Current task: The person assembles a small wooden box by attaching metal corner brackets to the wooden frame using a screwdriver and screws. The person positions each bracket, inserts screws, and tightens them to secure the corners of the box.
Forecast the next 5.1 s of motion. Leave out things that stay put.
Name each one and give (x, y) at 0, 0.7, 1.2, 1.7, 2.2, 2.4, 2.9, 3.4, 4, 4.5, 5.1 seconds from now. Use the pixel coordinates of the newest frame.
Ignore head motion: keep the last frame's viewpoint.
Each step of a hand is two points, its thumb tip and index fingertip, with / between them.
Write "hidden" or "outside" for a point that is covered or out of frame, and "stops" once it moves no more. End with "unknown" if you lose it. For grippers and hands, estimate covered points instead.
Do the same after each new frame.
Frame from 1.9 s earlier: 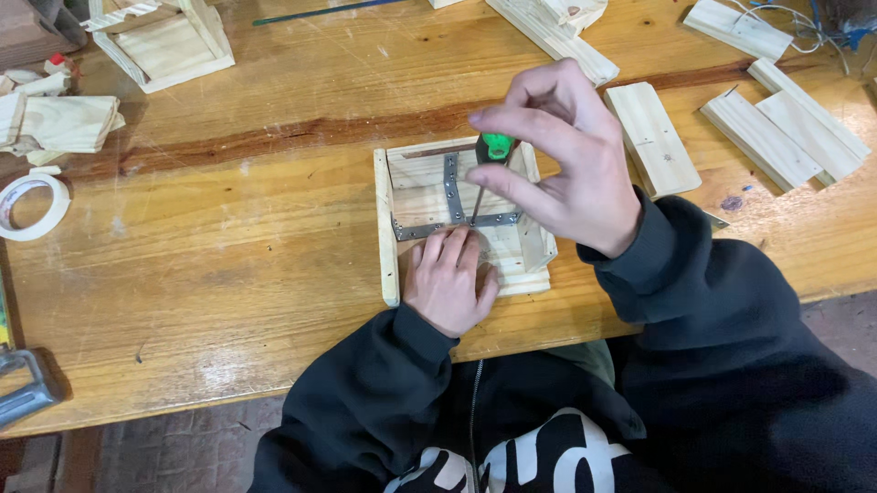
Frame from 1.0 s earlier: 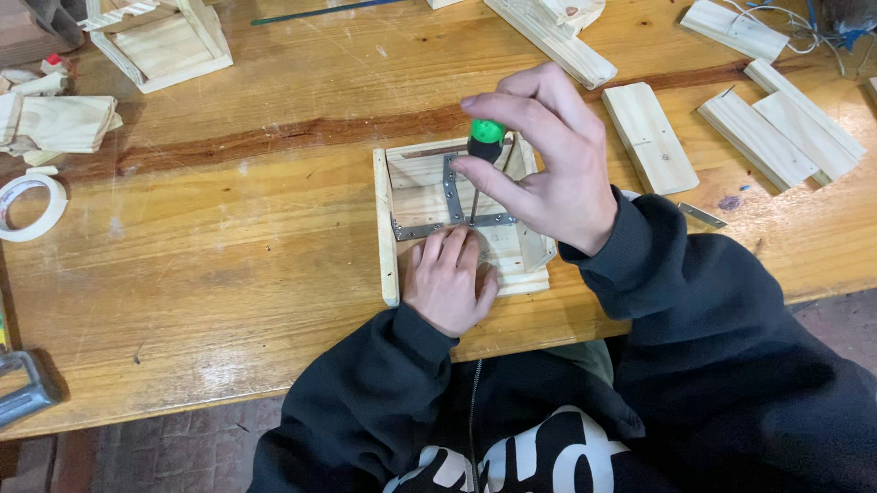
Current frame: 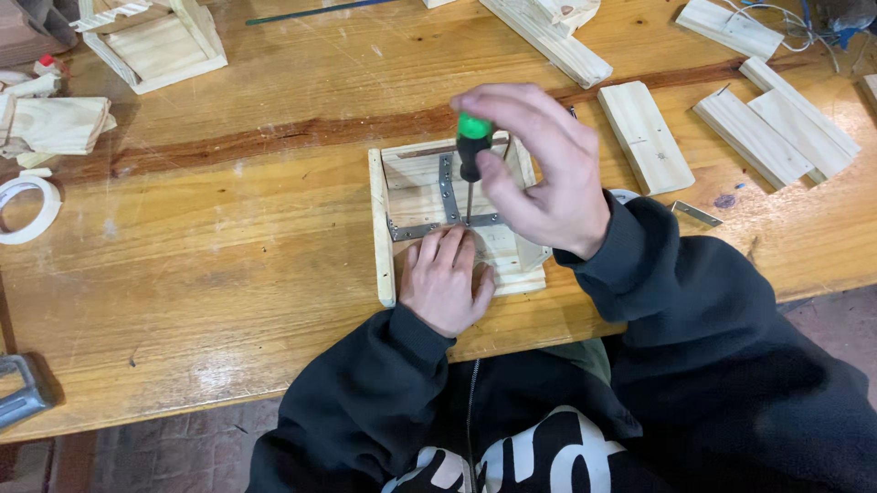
green and black screwdriver: (471, 164) (481, 154) (478, 161) (469, 154) (470, 163) (483, 153) (677, 181) (602, 221) (570, 237) stops
small metal screw: (467, 225) (469, 224) (469, 223) (466, 225) (467, 226) (471, 224) hidden hidden (567, 259) hidden hidden
left hand: (490, 271)/(470, 237) (490, 272)/(470, 240) (491, 272)/(470, 237) (491, 271)/(470, 238) (490, 273)/(470, 237) (472, 254)/(465, 239) (450, 245)/(466, 214) (475, 208)/(463, 213) (555, 261)/(566, 258) (532, 262)/(530, 244) (520, 269)/(493, 244)
right hand: (485, 147)/(466, 107) (458, 151)/(480, 109) (492, 132)/(473, 96) (460, 151)/(458, 100) (493, 142)/(466, 101) (469, 148)/(482, 99) (712, 192)/(797, 178) (609, 246)/(666, 247) (583, 262)/(585, 248) (639, 229)/(637, 227) (586, 263)/(592, 245)

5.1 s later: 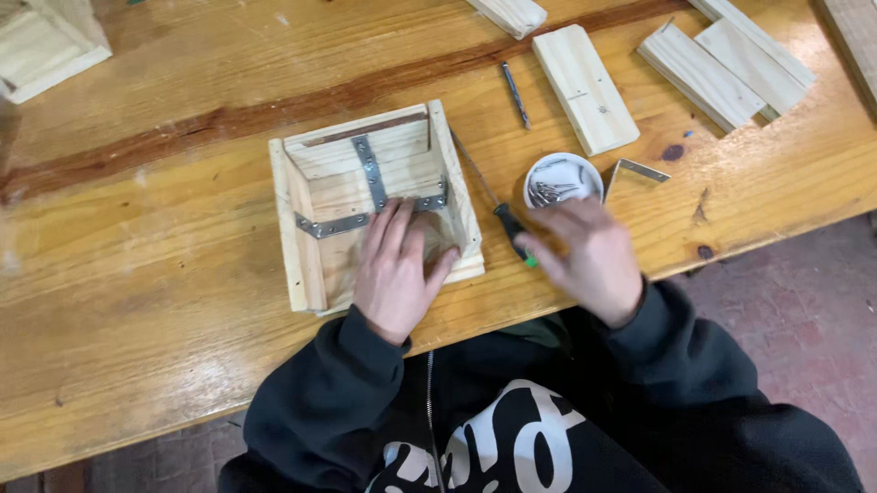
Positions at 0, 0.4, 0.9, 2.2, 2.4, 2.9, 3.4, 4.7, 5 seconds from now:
green and black screwdriver: (502, 210) (525, 173) (507, 134) (413, 129) (409, 129) (408, 130) (400, 139) (405, 131) (407, 130)
right hand: (522, 236)/(527, 216) (544, 198)/(555, 174) (563, 130)/(632, 33) (384, 128)/(412, 54) (390, 121)/(404, 28) (383, 102)/(427, 48) (386, 107)/(391, 45) (386, 91)/(402, 32) (391, 88)/(404, 32)

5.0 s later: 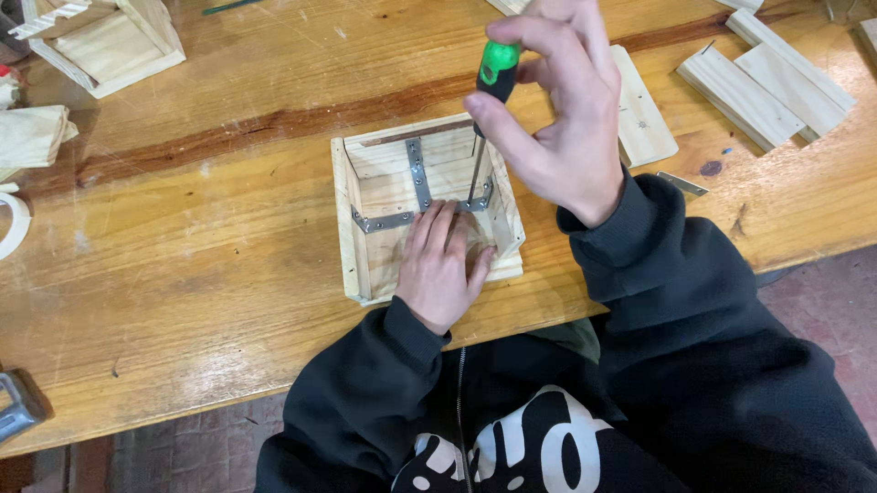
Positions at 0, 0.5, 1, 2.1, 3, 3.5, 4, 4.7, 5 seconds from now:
green and black screwdriver: (482, 123) (484, 132) (481, 132) (482, 127) (483, 118) (485, 128) (492, 139) (487, 125) (479, 133)
right hand: (471, 86)/(491, 36) (467, 95)/(479, 40) (462, 96)/(487, 40) (498, 89)/(490, 43) (498, 82)/(504, 28) (482, 87)/(501, 42) (482, 104)/(498, 58) (514, 92)/(491, 28) (467, 100)/(480, 44)

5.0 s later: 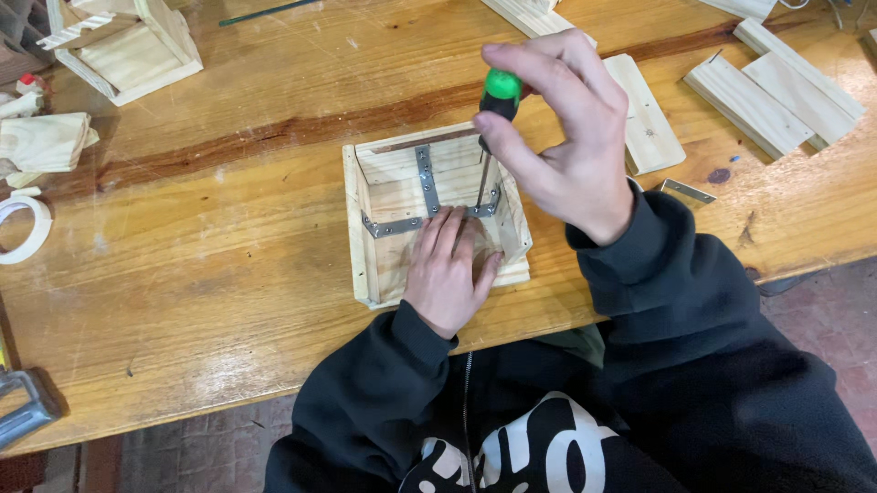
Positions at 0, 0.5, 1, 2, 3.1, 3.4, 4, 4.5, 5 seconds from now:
green and black screwdriver: (488, 140) (504, 125) (571, 95) (541, 208) stops
wooden box frame with metal brackets: (432, 215) (432, 215) (432, 215) (432, 215) (432, 215) (432, 215) (432, 215) (416, 185) (394, 131)
wooden side panel with one bracket: (508, 199) (508, 199) (508, 199) (508, 199) (508, 199) (508, 199) (514, 189) (536, 152) (516, 148)
left hand: (496, 255)/(473, 223) (497, 253)/(471, 215) (487, 250)/(464, 209) (479, 215)/(490, 207) (497, 257)/(480, 243) (501, 276)/(482, 243) (509, 292)/(480, 248) (477, 263)/(450, 202) (451, 204)/(429, 150)
right hand: (477, 108)/(490, 55) (510, 95)/(528, 14) (597, 57)/(623, 0) (546, 237)/(567, 233) (601, 188)/(602, 184) (562, 186)/(572, 168) (494, 196)/(509, 113) (558, 161)/(567, 102) (542, 173)/(539, 127)

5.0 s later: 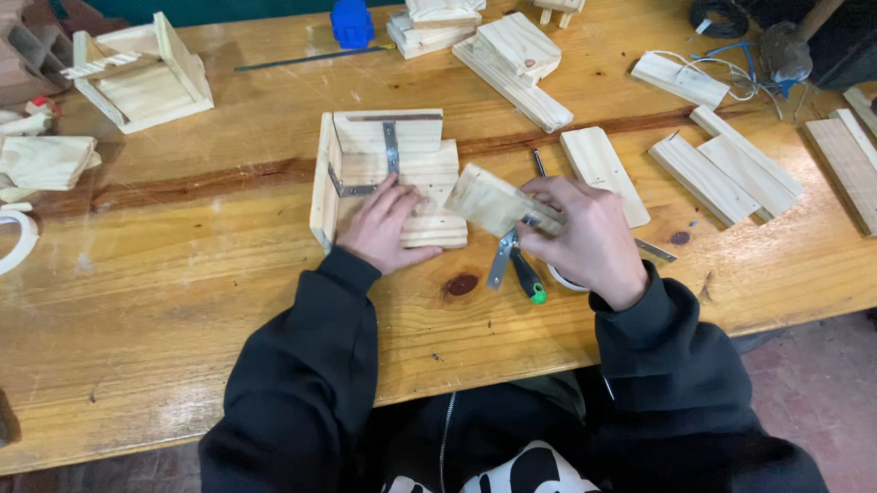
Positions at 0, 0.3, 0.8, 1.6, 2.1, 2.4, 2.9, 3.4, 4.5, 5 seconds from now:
green and black screwdriver: (518, 260) (518, 260) (518, 260) (542, 230) (518, 277) (512, 275) (514, 272) (514, 271) (508, 279) (505, 274)
wooden side panel with one bracket: (500, 204) (471, 250) (452, 261) (409, 195) (395, 180) (393, 177) (399, 183) (403, 182) (399, 219) (393, 227)
left hand: (437, 251)/(420, 200) (411, 212)/(404, 196) (450, 279)/(442, 254) (406, 205)/(387, 208) (396, 206)/(370, 208) (395, 202)/(372, 185) (401, 207)/(380, 185) (401, 211)/(383, 186) (397, 238)/(390, 212) (391, 242)/(387, 217)
right hand: (522, 228)/(521, 189) (495, 263)/(486, 233) (447, 275)/(458, 246) (549, 244)/(542, 230) (521, 290)/(522, 273) (520, 284)/(514, 270) (519, 280)/(515, 266) (518, 280)/(514, 265) (529, 285)/(514, 285) (521, 287)/(513, 272)

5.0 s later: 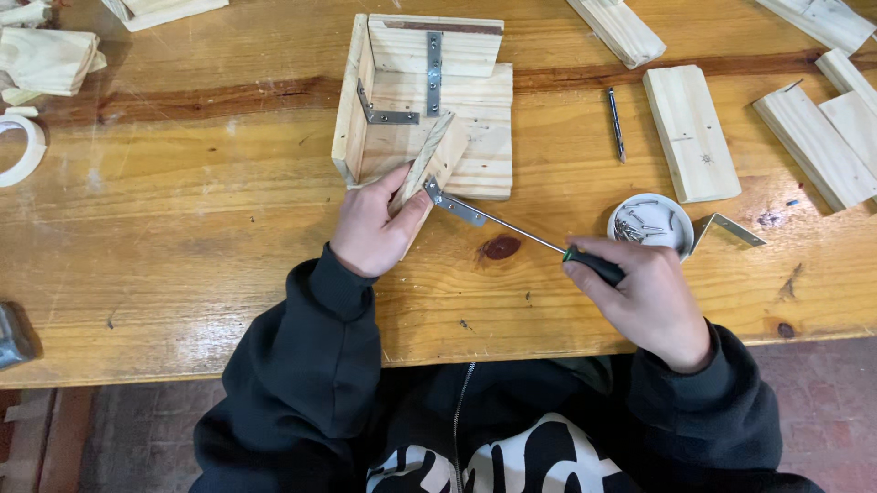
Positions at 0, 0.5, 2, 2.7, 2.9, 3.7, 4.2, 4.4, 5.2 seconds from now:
left hand: (427, 194)/(425, 162) (412, 183)/(426, 165) stops
right hand: (574, 265)/(568, 246) (578, 254)/(567, 244) (585, 264)/(574, 281) (591, 255)/(580, 248) (579, 260)/(578, 247) (590, 252)/(578, 241) (578, 266)/(578, 239) (585, 258)/(581, 253) (581, 264)/(575, 245)

